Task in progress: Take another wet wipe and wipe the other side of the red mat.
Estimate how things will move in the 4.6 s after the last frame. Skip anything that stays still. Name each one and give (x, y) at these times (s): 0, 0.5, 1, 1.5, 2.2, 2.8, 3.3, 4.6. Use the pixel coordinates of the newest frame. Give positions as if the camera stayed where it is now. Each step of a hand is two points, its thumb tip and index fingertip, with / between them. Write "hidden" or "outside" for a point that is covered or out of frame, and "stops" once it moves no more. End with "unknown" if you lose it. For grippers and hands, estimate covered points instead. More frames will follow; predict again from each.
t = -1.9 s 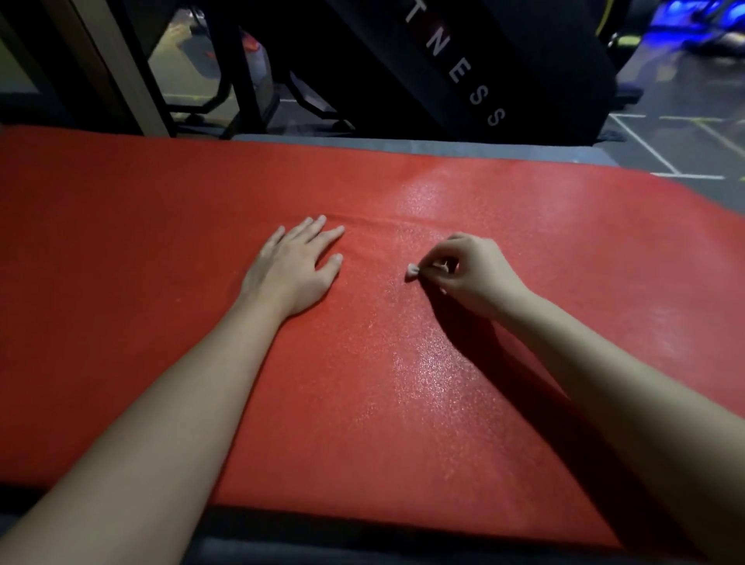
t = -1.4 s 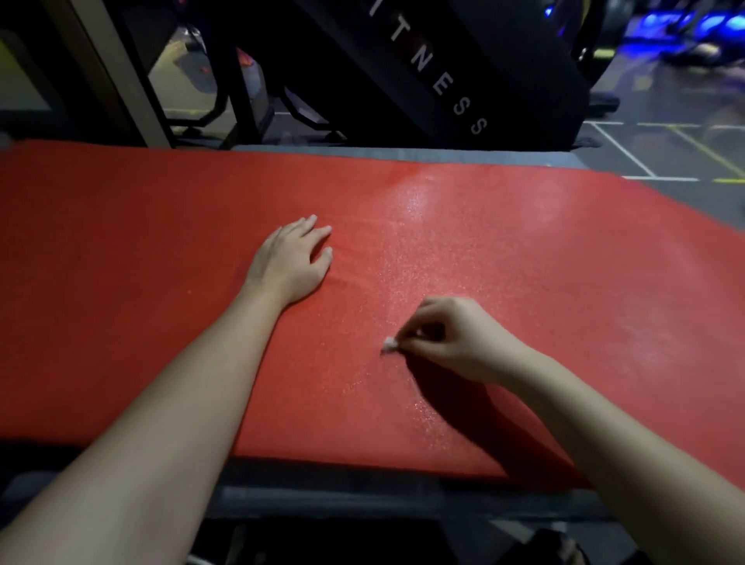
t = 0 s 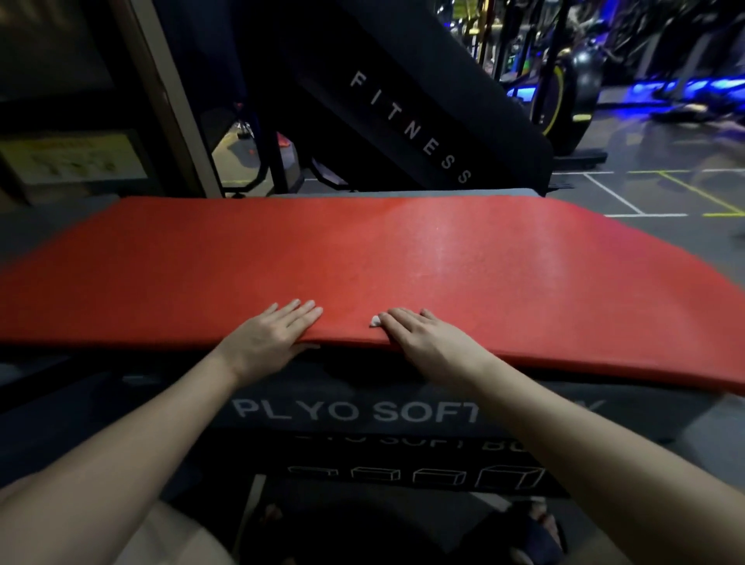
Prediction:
small white wet wipe: (376, 322) (514, 321) (511, 333) (498, 330) (479, 324) (458, 282) (457, 282) (435, 219)
red exercise mat: (355, 268) (396, 272) (387, 271) stops
left hand: (313, 334)/(311, 309) (457, 352)/(439, 320) (420, 310)/(424, 293) (397, 315)/(406, 297) (392, 284)/(399, 271) (374, 249)/(373, 238) (379, 255)/(376, 237) (381, 249)/(377, 236)
right hand: (412, 343)/(379, 311) (544, 351)/(515, 314) (524, 331)/(518, 329) (513, 328)/(508, 328) (496, 324)/(490, 320) (463, 283)/(463, 280) (463, 283)/(463, 280) (445, 222)/(443, 222)

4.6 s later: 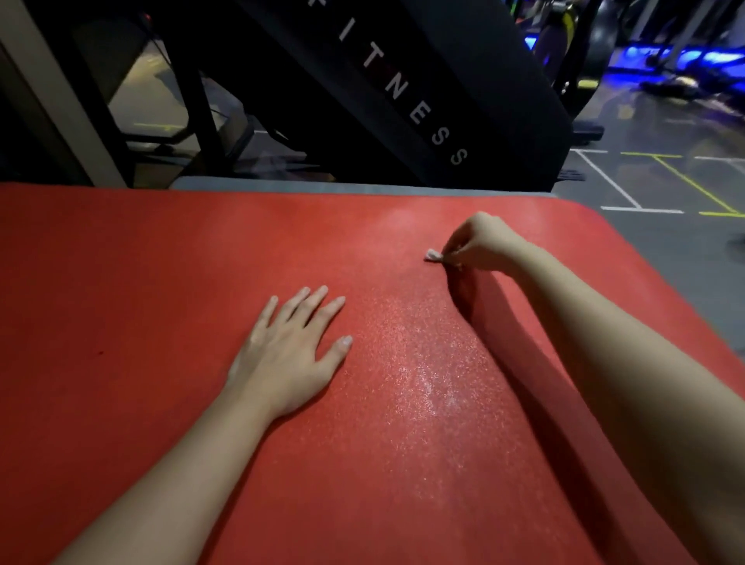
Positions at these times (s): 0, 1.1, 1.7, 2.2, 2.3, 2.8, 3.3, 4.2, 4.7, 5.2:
small white wet wipe: (435, 255) (405, 198) (407, 236) (409, 251) (415, 257) (417, 285) (433, 306) (459, 436) (477, 539) (442, 528)
left hand: (348, 334)/(342, 293) (348, 332)/(343, 286) (346, 333)/(343, 287) (346, 332)/(342, 287) (346, 331)/(342, 285) (347, 334)/(341, 291) (346, 334)/(340, 292) (346, 348)/(349, 317) (280, 424)/(282, 373) (281, 432)/(278, 373)
right hand: (450, 263)/(447, 261) (416, 197)/(417, 202) (414, 237)/(420, 238) (413, 252)/(426, 255) (422, 261)/(430, 265) (428, 291)/(432, 289) (451, 311)/(448, 308) (467, 444)/(464, 432) (498, 546)/(488, 536) (463, 530)/(451, 519)

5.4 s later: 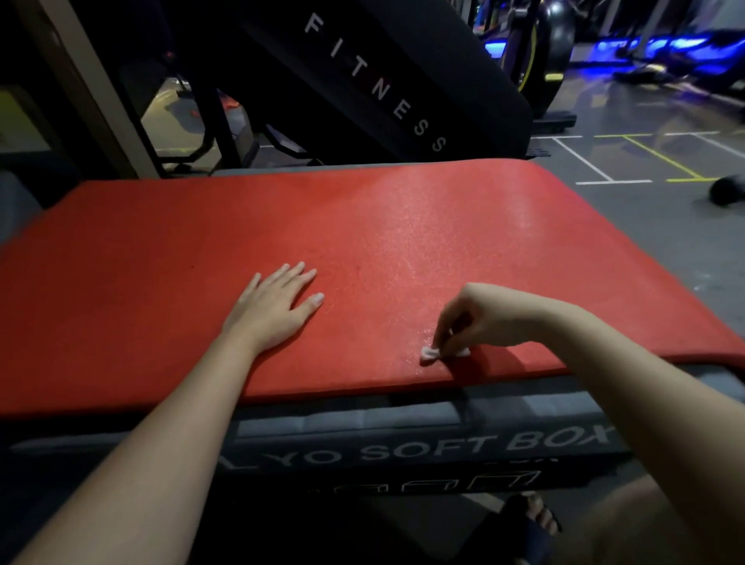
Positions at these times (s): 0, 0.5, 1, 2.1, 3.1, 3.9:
small white wet wipe: (432, 353) (406, 304) (401, 253) (383, 194) (376, 165) (376, 181)
left hand: (318, 295)/(313, 268) (322, 273)/(313, 268) (322, 246)/(322, 226) stops
right hand: (443, 349)/(436, 345) (419, 299)/(415, 298) (410, 254)/(408, 253) (383, 194)/(390, 195) (382, 166)/(382, 169) (381, 179)/(381, 181)

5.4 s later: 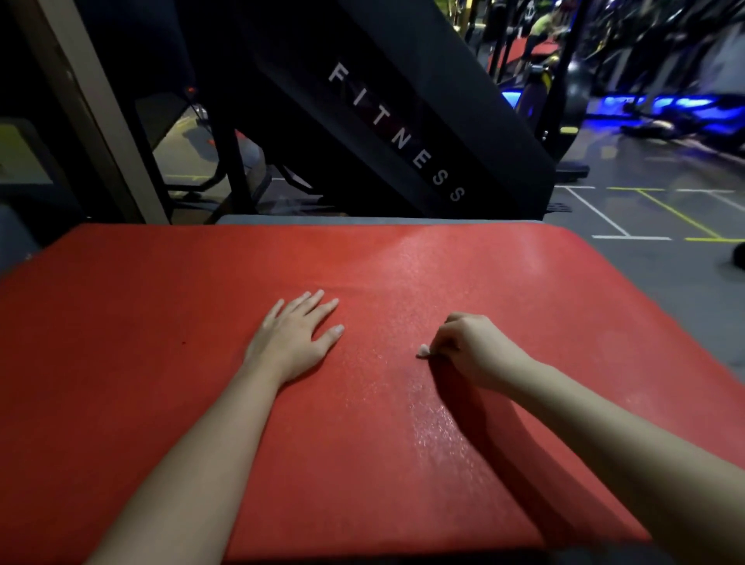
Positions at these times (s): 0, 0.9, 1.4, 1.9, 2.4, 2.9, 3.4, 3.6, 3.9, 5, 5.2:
small white wet wipe: (425, 351) (440, 451) (454, 530) (416, 433) (391, 408) (388, 367) (382, 308) (381, 270) (381, 259) (358, 237) (362, 226)
right hand: (429, 350)/(435, 354) (453, 455)/(451, 452) (475, 528)/(463, 526) (432, 437)/(428, 429) (402, 412)/(406, 407) (396, 367)/(399, 364) (390, 306)/(391, 304) (381, 272)/(390, 272) (393, 263)/(392, 260) (355, 238)/(369, 242) (357, 228)/(369, 229)

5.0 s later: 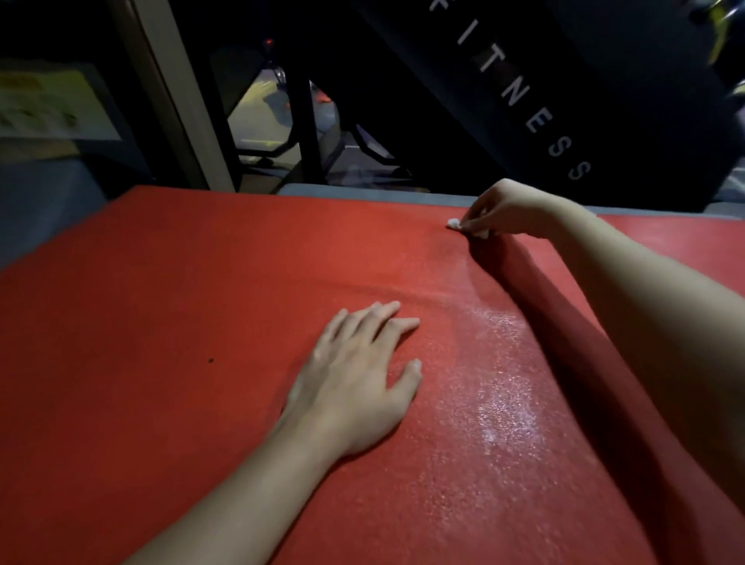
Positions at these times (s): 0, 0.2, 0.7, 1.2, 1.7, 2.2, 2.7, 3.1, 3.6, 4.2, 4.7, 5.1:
small white wet wipe: (458, 225) (463, 210) (456, 262) (459, 358) (468, 400) (468, 546) outside outside outside outside outside outside
red exercise mat: (448, 361) (448, 361) (448, 361) (448, 361) (448, 361) (448, 361) (448, 361) (448, 361) (447, 364) (464, 381) (434, 385) (434, 385)
left hand: (416, 360)/(416, 316) (418, 359)/(418, 314) (417, 358)/(417, 314) (415, 357)/(408, 310) (390, 387)/(386, 357) (340, 468)/(342, 408) (329, 550)/(324, 499) outside outside outside outside/(457, 552) (401, 462)/(395, 427)
right hand: (452, 227)/(471, 234) (456, 212)/(472, 215) (455, 266)/(464, 267) (466, 359)/(474, 360) (489, 401)/(480, 398) (481, 564)/(488, 547) outside outside outside outside outside outside

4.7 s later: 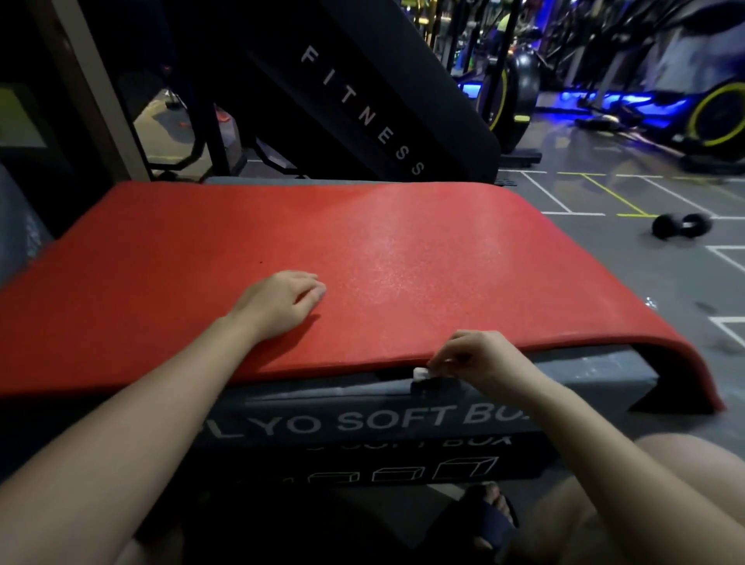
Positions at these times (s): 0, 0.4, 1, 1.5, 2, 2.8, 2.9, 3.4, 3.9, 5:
small white wet wipe: (423, 374) (412, 340) (392, 290) (395, 268) (380, 240) (376, 209) (376, 214) (367, 190) (356, 195) (372, 256)
left hand: (323, 291)/(323, 288) (299, 269)/(297, 266) (304, 275)/(295, 252) (301, 267)/(298, 257) (307, 257)/(304, 236) (310, 248)/(307, 231) (310, 250)/(308, 230) (311, 248)/(309, 229) (311, 249)/(307, 231) (311, 255)/(305, 236)
right hand: (435, 371)/(434, 368) (420, 340)/(421, 338) (397, 297)/(402, 295) (400, 271)/(403, 268) (389, 242)/(389, 240) (379, 211)/(382, 211) (381, 217)/(382, 215) (366, 191)/(376, 194) (358, 196)/(362, 196) (380, 256)/(381, 257)

